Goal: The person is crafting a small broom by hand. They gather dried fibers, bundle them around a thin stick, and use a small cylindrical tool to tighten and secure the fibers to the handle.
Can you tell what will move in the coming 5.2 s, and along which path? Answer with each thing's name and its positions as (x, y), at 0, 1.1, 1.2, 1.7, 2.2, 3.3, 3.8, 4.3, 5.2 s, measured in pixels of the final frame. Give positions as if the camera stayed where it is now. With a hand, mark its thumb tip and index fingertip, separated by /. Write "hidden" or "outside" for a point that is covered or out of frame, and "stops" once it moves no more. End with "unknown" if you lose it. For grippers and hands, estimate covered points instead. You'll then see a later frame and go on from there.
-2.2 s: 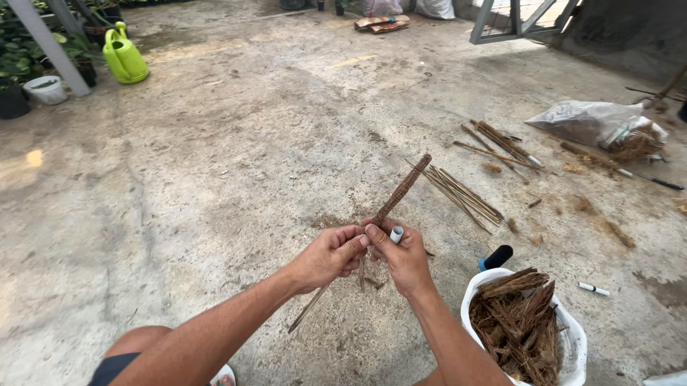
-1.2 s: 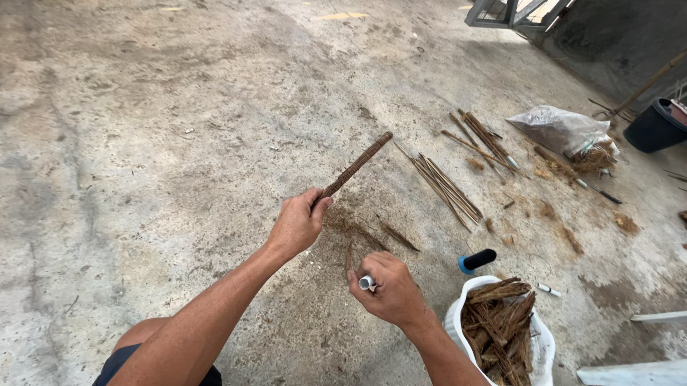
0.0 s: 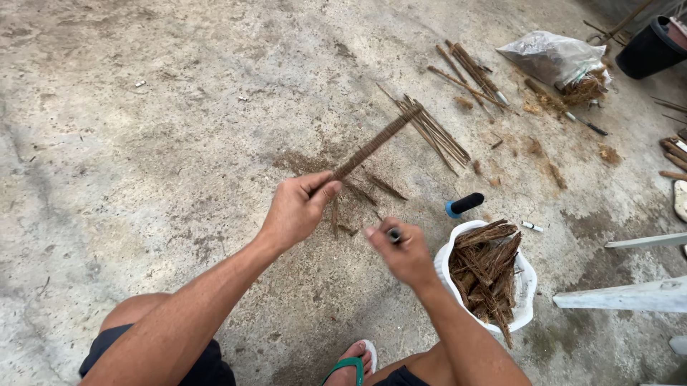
thin stick wrapped in brown fiber: (337, 176) (339, 172) (351, 190) (380, 218) (350, 191) (333, 178) (330, 174) (342, 181) (371, 175)
small white tube with black thread: (394, 236) (423, 211) (424, 202) (377, 203) (392, 202) (390, 202) (403, 190) (414, 187) (384, 187)
left hand: (333, 190)/(338, 190) (334, 178)/(342, 180) (339, 181)/(352, 197) (366, 226)/(373, 189) (340, 202)/(348, 169) (328, 190)/(328, 149) (327, 184)/(323, 139) (337, 190)/(342, 145) (344, 210)/(369, 174)
right hand: (368, 234)/(380, 249) (394, 203)/(412, 225) (397, 197)/(414, 220) (358, 211)/(367, 219) (400, 201)/(386, 194) (383, 203)/(376, 209) (389, 193)/(386, 192) (399, 188)/(397, 188) (382, 191)/(385, 179)

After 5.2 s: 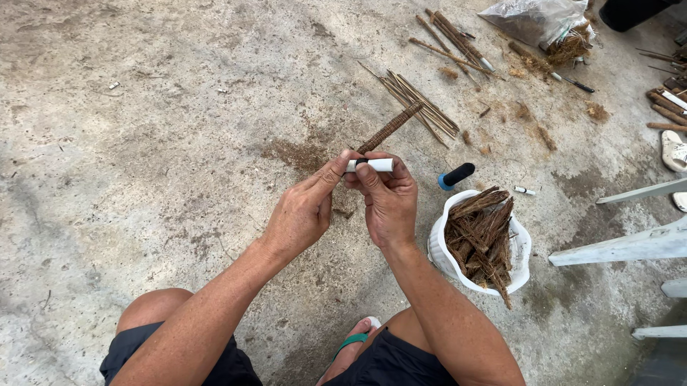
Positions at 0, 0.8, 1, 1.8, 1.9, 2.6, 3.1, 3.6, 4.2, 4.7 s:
thin stick wrapped in brown fiber: (354, 154) (341, 160) (334, 158) (312, 154) (312, 152) (346, 157) (351, 165) (346, 166) (344, 160) (304, 149)
small white tube with black thread: (368, 165) (349, 161) (334, 171) (379, 194) (382, 191) (367, 162) (359, 171) (350, 165) (344, 157) (321, 179)
left hand: (330, 192)/(351, 153) (329, 188)/(346, 153) (327, 183)/(337, 147) (310, 165)/(304, 119) (310, 165)/(305, 120) (332, 186)/(343, 148) (332, 196)/(354, 161) (330, 193)/(341, 156) (326, 188)/(332, 150) (305, 162)/(290, 119)
right hand: (366, 169)/(369, 157) (336, 188)/(342, 147) (330, 193)/(352, 141) (351, 195)/(366, 199) (356, 197)/(370, 195) (373, 168)/(369, 153) (358, 171)/(364, 139) (340, 181)/(361, 133) (337, 187)/(359, 137) (324, 202)/(340, 143)

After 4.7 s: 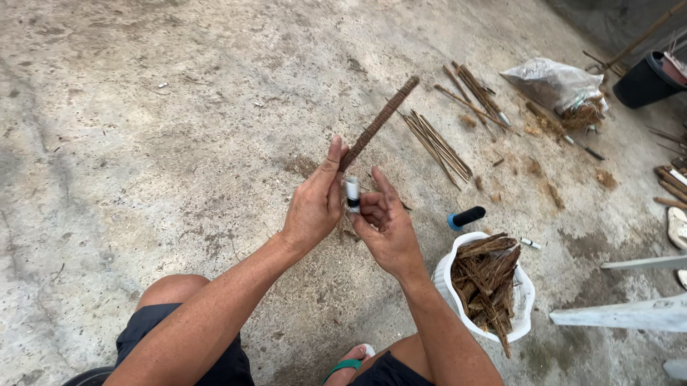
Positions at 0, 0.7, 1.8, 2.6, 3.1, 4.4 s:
thin stick wrapped in brown fiber: (342, 167) (344, 168) (357, 178) (355, 190) (334, 236) (302, 289)
small white tube with black thread: (353, 196) (435, 219) (389, 221) (351, 236) (379, 234) (355, 293)
left hand: (340, 179)/(336, 139) (336, 170)/(346, 154) (350, 185)/(357, 171) (351, 196)/(353, 182) (332, 236)/(332, 230) (304, 287)/(287, 271)
right hand: (352, 217)/(375, 166) (400, 205)/(419, 221) (375, 208)/(387, 235) (349, 225)/(352, 243) (381, 236)/(380, 235) (493, 236)/(496, 236)

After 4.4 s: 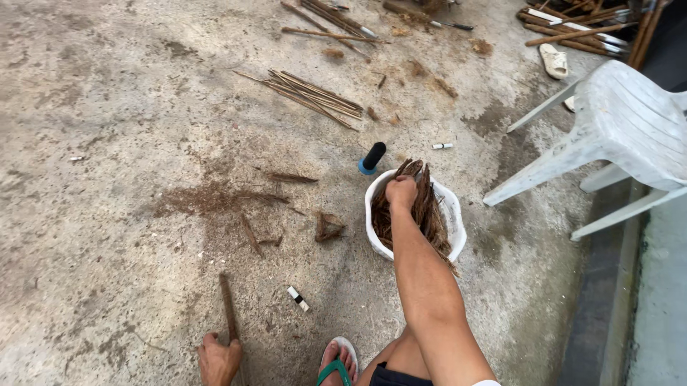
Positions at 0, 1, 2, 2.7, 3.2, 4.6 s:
thin stick wrapped in brown fiber: (234, 343) (224, 365) stops
flat piece of brown husk fiber: (406, 177) (334, 134) (291, 153) (232, 183) (202, 220) (183, 205)
left hand: (238, 337)/(211, 330) (239, 244)/(237, 226) (175, 245)/(175, 227) (195, 231)/(198, 207) (191, 229)/(201, 221) (184, 233)/(165, 207)
right hand: (395, 179)/(399, 176) (337, 144)/(332, 130) (305, 166)/(289, 144) (237, 200)/(236, 180) (222, 216)/(214, 208) (212, 228)/(216, 213)

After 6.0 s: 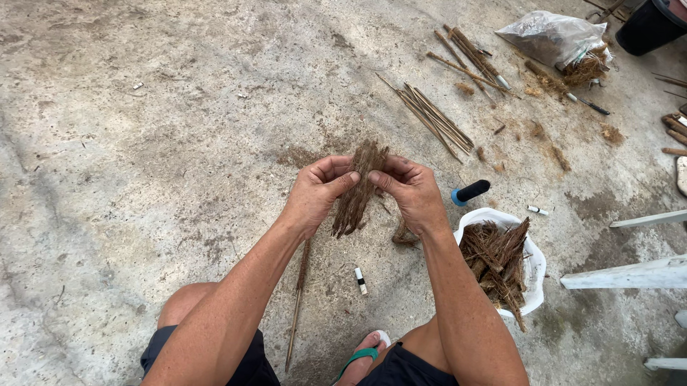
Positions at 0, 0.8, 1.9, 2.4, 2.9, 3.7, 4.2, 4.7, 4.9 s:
flat piece of brown husk fiber: (360, 187) (348, 181) (351, 176) (336, 180) (329, 176) (300, 179) (296, 187) (306, 193) (309, 192)
left hand: (356, 177)/(356, 161) (344, 172)/(338, 164) (341, 180)/(341, 163) (323, 175)/(326, 164) (314, 175)/(321, 170) (284, 175)/(282, 164) (272, 189)/(281, 180) (283, 189)/(283, 167) (291, 190)/(289, 166)
right hand: (375, 177)/(371, 163) (357, 184)/(358, 172) (350, 177)/(350, 168) (339, 178)/(337, 163) (326, 162)/(322, 158) (298, 168)/(290, 159) (289, 172)/(282, 172) (301, 181)/(295, 156) (308, 176)/(300, 157)

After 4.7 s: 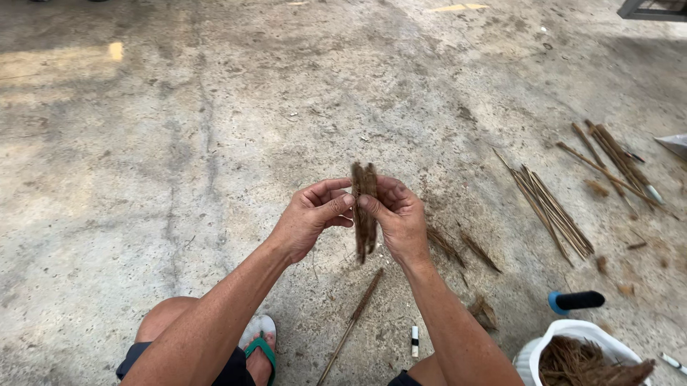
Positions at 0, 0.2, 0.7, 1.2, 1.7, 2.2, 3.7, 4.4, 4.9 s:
flat piece of brown husk fiber: (365, 210) (368, 210) (353, 207) (365, 214) (363, 221) (372, 220) (374, 216) (387, 208) (384, 208)
left hand: (347, 199)/(355, 185) (354, 202)/(360, 186) (353, 205)/(358, 191) (366, 221)/(369, 213) (369, 224)/(373, 216) (367, 215)/(381, 213) (372, 224)/(380, 215) (368, 228)/(381, 227) (369, 224)/(377, 213)
right hand: (364, 199)/(367, 179) (371, 197)/(370, 182) (360, 208)/(361, 194) (377, 198)/(373, 193) (370, 206)/(369, 195) (385, 197)/(382, 185) (384, 199)/(381, 187) (390, 201)/(391, 186) (382, 202)/(395, 176)

